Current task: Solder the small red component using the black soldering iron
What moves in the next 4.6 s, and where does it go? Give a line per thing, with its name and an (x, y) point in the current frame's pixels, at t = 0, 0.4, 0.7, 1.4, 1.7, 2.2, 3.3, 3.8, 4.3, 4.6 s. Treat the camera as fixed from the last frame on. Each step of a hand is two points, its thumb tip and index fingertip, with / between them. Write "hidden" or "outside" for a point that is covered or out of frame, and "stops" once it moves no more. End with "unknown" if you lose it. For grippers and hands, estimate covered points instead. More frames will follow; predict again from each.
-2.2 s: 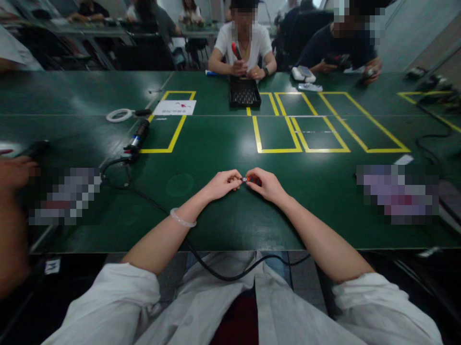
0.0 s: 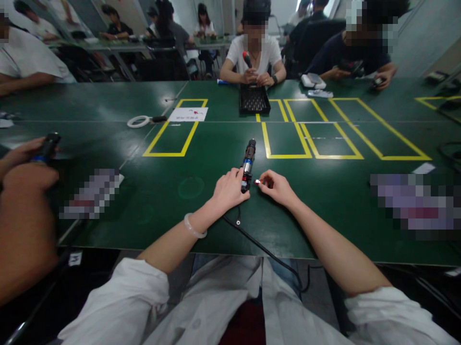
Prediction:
black corded soldering tool with blue band: (248, 165) (254, 167) (255, 168) (257, 167) (248, 165) (179, 151) (158, 143) stops
small red component: (257, 181) (256, 184) (256, 184) (255, 184) (239, 183) (171, 166) hidden hidden (256, 186) (257, 182)
left hand: (248, 190)/(244, 172) (253, 195)/(251, 176) (253, 195)/(251, 175) (258, 186)/(251, 169) (244, 185)/(239, 167) (180, 167)/(171, 155) (155, 153)/(147, 151) (257, 179)/(260, 169) (257, 184)/(259, 170) (257, 187)/(257, 181)

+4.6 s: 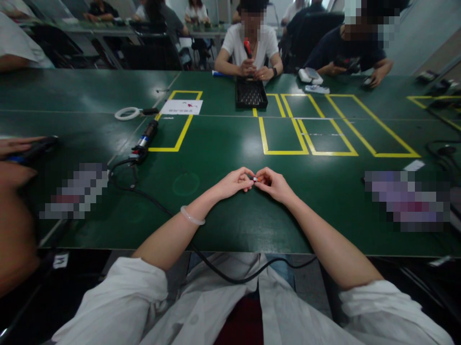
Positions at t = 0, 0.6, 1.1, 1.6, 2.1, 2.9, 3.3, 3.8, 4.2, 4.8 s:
black corded soldering tool with blue band: (145, 140) (145, 140) (145, 140) (145, 140) (145, 140) (147, 138) (155, 142) (222, 153) (250, 160) (252, 162)
left hand: (254, 184)/(254, 178) (254, 181)/(252, 181) (255, 181)/(252, 184) (255, 182)/(253, 182) (245, 172)/(247, 175) (155, 153)/(141, 149) (165, 160)/(151, 152) (226, 175)/(221, 157) (248, 186)/(246, 167) (251, 187)/(248, 166)

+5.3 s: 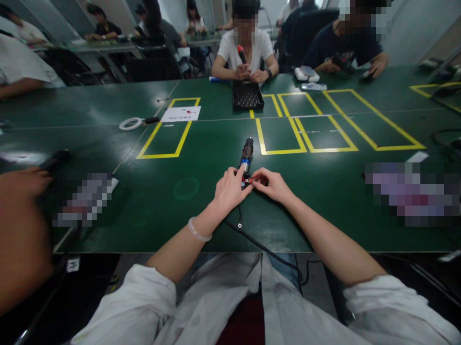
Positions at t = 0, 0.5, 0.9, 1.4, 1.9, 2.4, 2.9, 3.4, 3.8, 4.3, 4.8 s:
black corded soldering tool with blue band: (246, 163) (245, 163) (219, 159) (167, 147) (163, 144) stops
small red component: (248, 180) (243, 181) (213, 176) (209, 170) (204, 163) (200, 157) (250, 184) stops
left hand: (250, 185)/(245, 166) (247, 183)/(242, 167) (218, 177)/(213, 162) (172, 160)/(162, 149) (166, 156)/(155, 154) (198, 150)/(200, 154) (252, 181)/(256, 171) (251, 179)/(249, 183) (252, 185)/(250, 183) (251, 185)/(249, 182) (250, 188)/(248, 182)

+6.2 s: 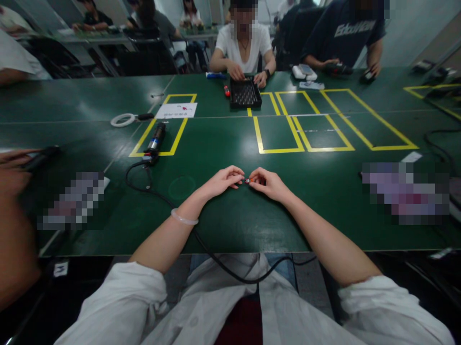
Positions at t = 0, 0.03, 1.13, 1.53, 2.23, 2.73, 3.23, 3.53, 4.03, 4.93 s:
black corded soldering tool with blue band: (155, 142) (155, 142) (164, 145) (215, 154) (248, 161) (248, 162) (249, 160) (245, 161) (189, 152) (158, 144)
small red component: (248, 180) (247, 180) (248, 182) (249, 180) (250, 178) (248, 178) (245, 179) (237, 177) (185, 167) (160, 156)
left hand: (243, 178)/(243, 175) (242, 176)/(242, 174) (177, 164)/(166, 157) (224, 175)/(215, 163) (246, 186)/(243, 167) (246, 185)/(243, 168) (247, 181)/(241, 164) (241, 180)/(237, 163) (191, 168)/(182, 156) (165, 159)/(157, 152)

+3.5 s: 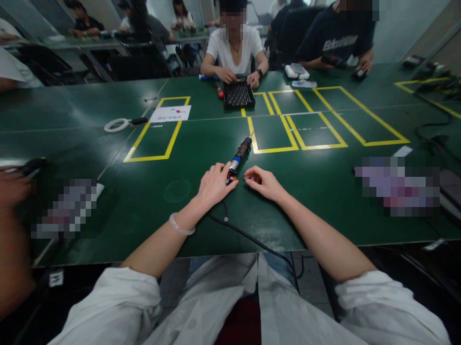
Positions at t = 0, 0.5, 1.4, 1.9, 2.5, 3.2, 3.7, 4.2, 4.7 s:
black corded soldering tool with blue band: (237, 162) (182, 155) (151, 148) stops
small red component: (232, 178) (179, 170) (154, 160) (175, 161) (203, 163) (242, 183) stops
left hand: (236, 181)/(231, 164) (186, 171)/(176, 160) (159, 163)/(151, 156) (156, 161)/(150, 158) (201, 167)/(204, 164) (244, 183)/(246, 169) (238, 179)/(241, 178) (243, 187)/(242, 181) (243, 188)/(244, 181)
right hand: (246, 182)/(245, 178) (248, 182)/(246, 182) (247, 182)/(246, 183) (247, 183)/(245, 184) (247, 183)/(246, 184) (244, 191)/(243, 184) (244, 186)/(246, 182) (244, 186)/(246, 182) (245, 183)/(246, 184)

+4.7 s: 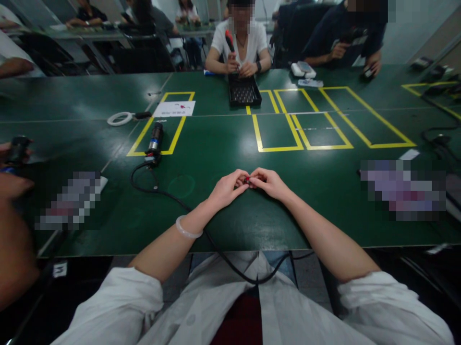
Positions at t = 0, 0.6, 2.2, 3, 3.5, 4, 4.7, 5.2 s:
black corded soldering tool with blue band: (155, 144) (155, 144) hidden (247, 163) (247, 163) (247, 161) (184, 147) (156, 141)
small red component: (248, 179) (248, 179) (246, 180) (248, 179) (247, 179) (243, 179) (178, 163) hidden

